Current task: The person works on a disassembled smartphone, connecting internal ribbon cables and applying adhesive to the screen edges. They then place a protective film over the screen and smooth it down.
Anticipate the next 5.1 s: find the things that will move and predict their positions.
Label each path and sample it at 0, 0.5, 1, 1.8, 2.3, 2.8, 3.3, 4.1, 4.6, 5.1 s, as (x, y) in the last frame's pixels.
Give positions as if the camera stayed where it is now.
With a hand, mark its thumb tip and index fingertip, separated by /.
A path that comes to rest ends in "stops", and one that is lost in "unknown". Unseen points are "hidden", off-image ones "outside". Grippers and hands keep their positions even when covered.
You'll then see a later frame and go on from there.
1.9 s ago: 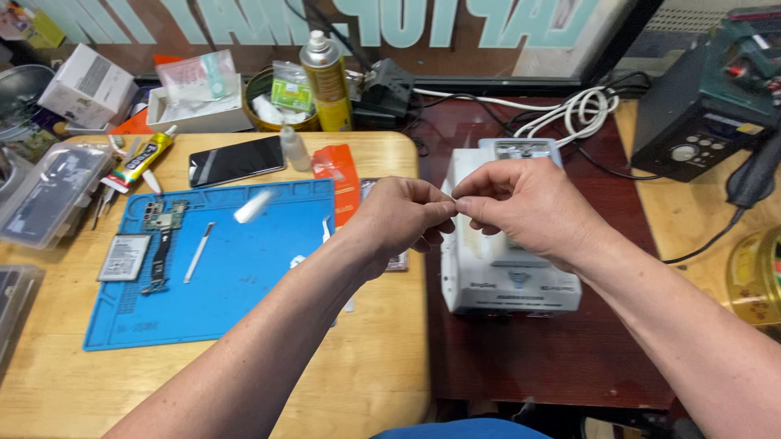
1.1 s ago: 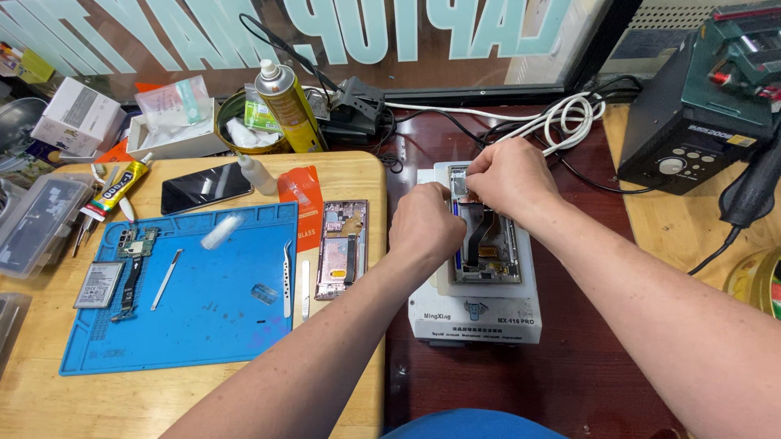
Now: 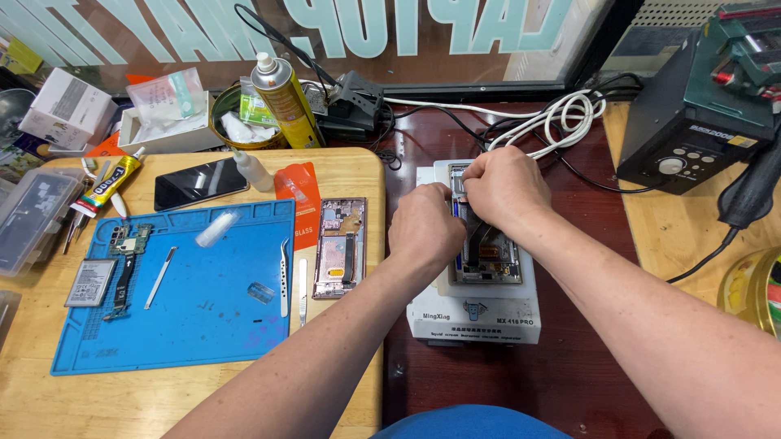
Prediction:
tiny thin metal pry strip: (463, 185) (459, 183) (461, 184) (460, 183) (459, 184) (463, 185) (463, 185) (462, 187) (463, 189) (479, 182)
left hand: (451, 223)/(452, 198) (448, 220)/(448, 207) (451, 219)/(449, 210) (450, 224)/(451, 213) (453, 226)/(448, 217) (459, 221)/(450, 215) (452, 220)/(449, 216) (451, 223)/(450, 217) (454, 222)/(449, 217) (472, 187)/(458, 183)
right hand: (472, 187)/(464, 181) (468, 181)/(463, 179) (470, 180)/(467, 177) (465, 182)/(466, 179) (467, 178)/(467, 179) (469, 182)/(471, 176) (468, 184)/(470, 186) (464, 187)/(468, 188) (465, 190)/(466, 191) (488, 179)/(492, 180)

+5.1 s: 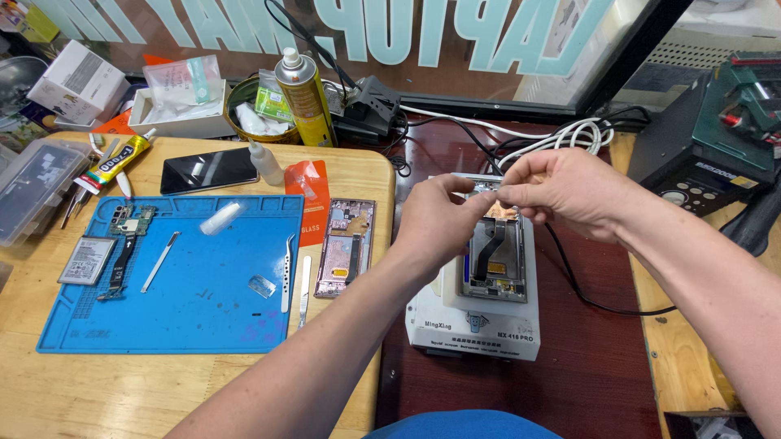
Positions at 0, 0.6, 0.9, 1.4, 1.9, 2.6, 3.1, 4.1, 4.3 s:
tiny thin metal pry strip: (494, 195) (515, 211) (521, 218) (480, 214) (476, 204) (470, 211) (471, 211) (476, 206) (474, 205)
left hand: (488, 199)/(473, 195) (518, 229)/(515, 236) (519, 249)/(510, 267) (474, 209)/(473, 219) (464, 231)/(450, 213) (464, 241)/(452, 211) (466, 243)/(453, 210) (460, 245)/(455, 219) (457, 244)/(454, 224)
right hand: (503, 193)/(506, 194) (528, 178)/(523, 181) (524, 190)/(528, 186) (488, 233)/(490, 218) (483, 193)/(484, 190) (476, 200)/(481, 191) (481, 203)/(483, 193) (479, 200)/(477, 194) (478, 199)/(476, 195)

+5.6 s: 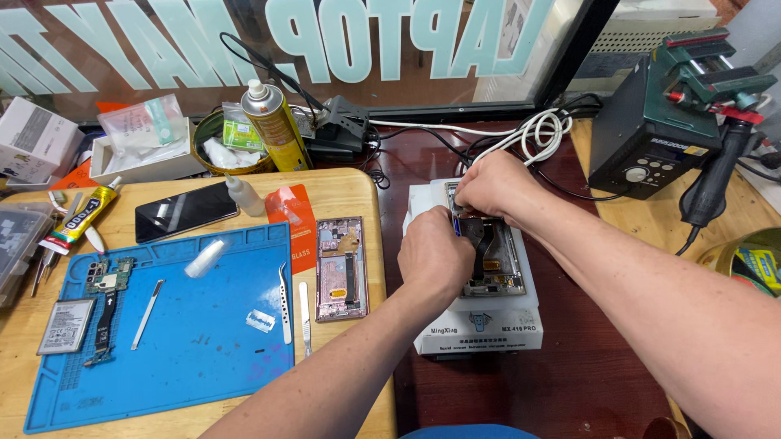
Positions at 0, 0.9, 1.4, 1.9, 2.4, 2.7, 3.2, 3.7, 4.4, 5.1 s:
small translucent dropper bottle: (244, 196) (244, 196) (244, 196) (236, 186) (449, 203) (524, 197) (518, 204) (528, 176) (237, 166) (236, 186)
left hand: (455, 242)/(451, 235) (461, 243)/(447, 224) (457, 240)/(452, 228) (264, 193)/(213, 171) (452, 185)/(436, 189) (479, 252)/(449, 227) (477, 262)/(455, 229) (482, 221)/(450, 218) (257, 164)/(241, 157) (249, 188)/(223, 186)
right hand: (460, 204)/(458, 201) (464, 197)/(463, 187) (464, 198)/(461, 190) (459, 185)/(480, 167) (450, 228)/(459, 184) (506, 210)/(514, 180) (503, 215)/(508, 190) (523, 175)/(518, 163) (503, 175)/(501, 159) (492, 183)/(487, 165)

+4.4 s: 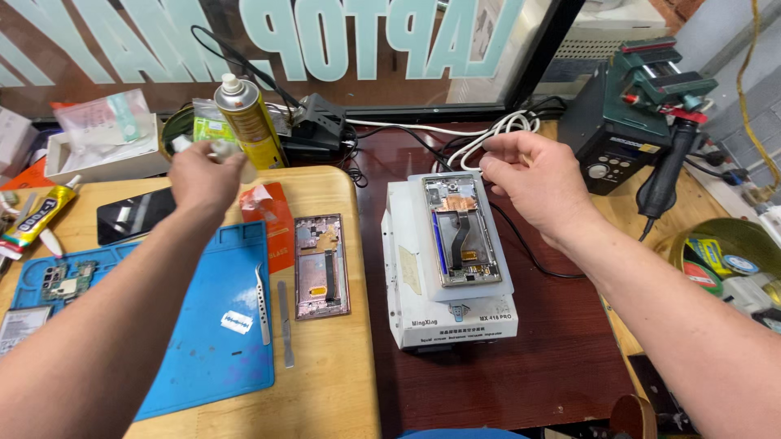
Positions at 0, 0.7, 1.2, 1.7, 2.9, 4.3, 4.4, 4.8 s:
small translucent dropper bottle: (222, 157) (221, 177) stops
left hand: (242, 155)/(225, 149) (234, 180)/(207, 177) (447, 238)/(435, 220) (447, 238)/(444, 217) (443, 241)/(443, 213) (439, 238)/(424, 200) stops
right hand: (484, 164)/(482, 149) (474, 173)/(469, 156) (456, 192)/(450, 180) (452, 195)/(451, 193) (448, 193)/(448, 190) (443, 196)/(444, 192) (444, 190)/(445, 188) (445, 198)/(446, 193)

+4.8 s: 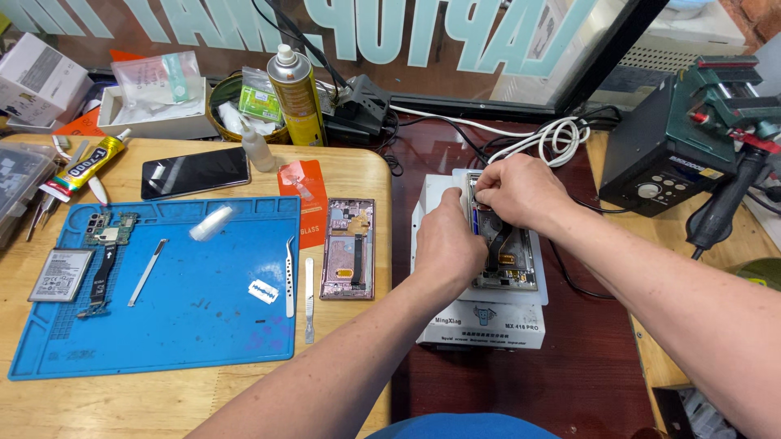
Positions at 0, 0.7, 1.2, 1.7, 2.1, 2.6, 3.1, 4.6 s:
silver-framed phone screen assembly: (503, 233) (503, 233) (502, 233) (503, 235) (503, 232) (501, 228) (512, 235) (477, 236)
left hand: (473, 241)/(454, 194) (471, 240)/(473, 213) (474, 244)/(459, 199) (476, 245)/(457, 197) (477, 241)/(459, 200) (478, 227)/(466, 213) (492, 197)/(490, 213) (246, 208)/(246, 198)
right hand: (478, 197)/(479, 192) (479, 195)/(481, 193) (485, 193)/(483, 192) (479, 194)/(485, 198) (511, 162)/(511, 164) (562, 199)/(542, 192) (539, 193)/(525, 155) (451, 249)/(509, 214)

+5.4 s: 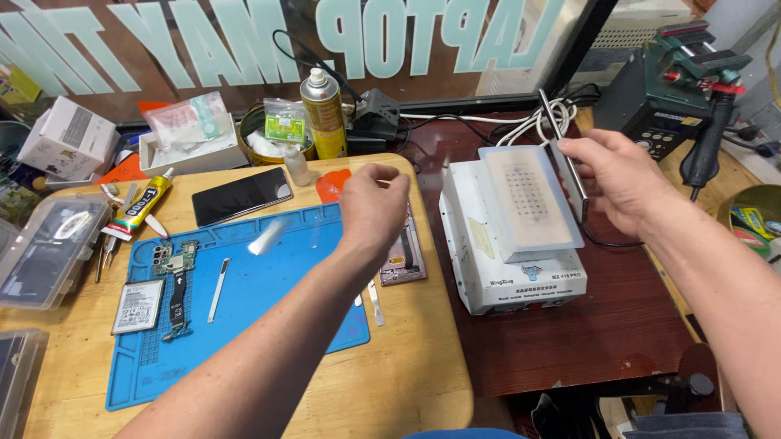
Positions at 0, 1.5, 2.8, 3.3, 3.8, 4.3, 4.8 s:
silver-framed phone screen assembly: (565, 155) (263, 288) (268, 307) (266, 308) (264, 336) (259, 331) (288, 279)
pink phone frame: (402, 246) (413, 243) (534, 196) (525, 200) stops
double-edge razor blade: (342, 285) (342, 285) (342, 285) (342, 285) (343, 292) (353, 270) (349, 229)
curved metal tweezers: (358, 296) (358, 296) (358, 296) (358, 296) (318, 279) (261, 293) (261, 293)
left hand: (407, 178)/(399, 177) (298, 313)/(252, 276) (301, 327)/(259, 282) (302, 326)/(250, 281) (261, 336)/(307, 309) (223, 346)/(265, 301) (270, 284)/(264, 277)
right hand: (563, 141)/(570, 133) (386, 256)/(423, 215) (524, 207)/(565, 169) (354, 299)/(375, 276) (344, 301)/(349, 284) (354, 281)/(355, 268) (345, 236)/(347, 233)

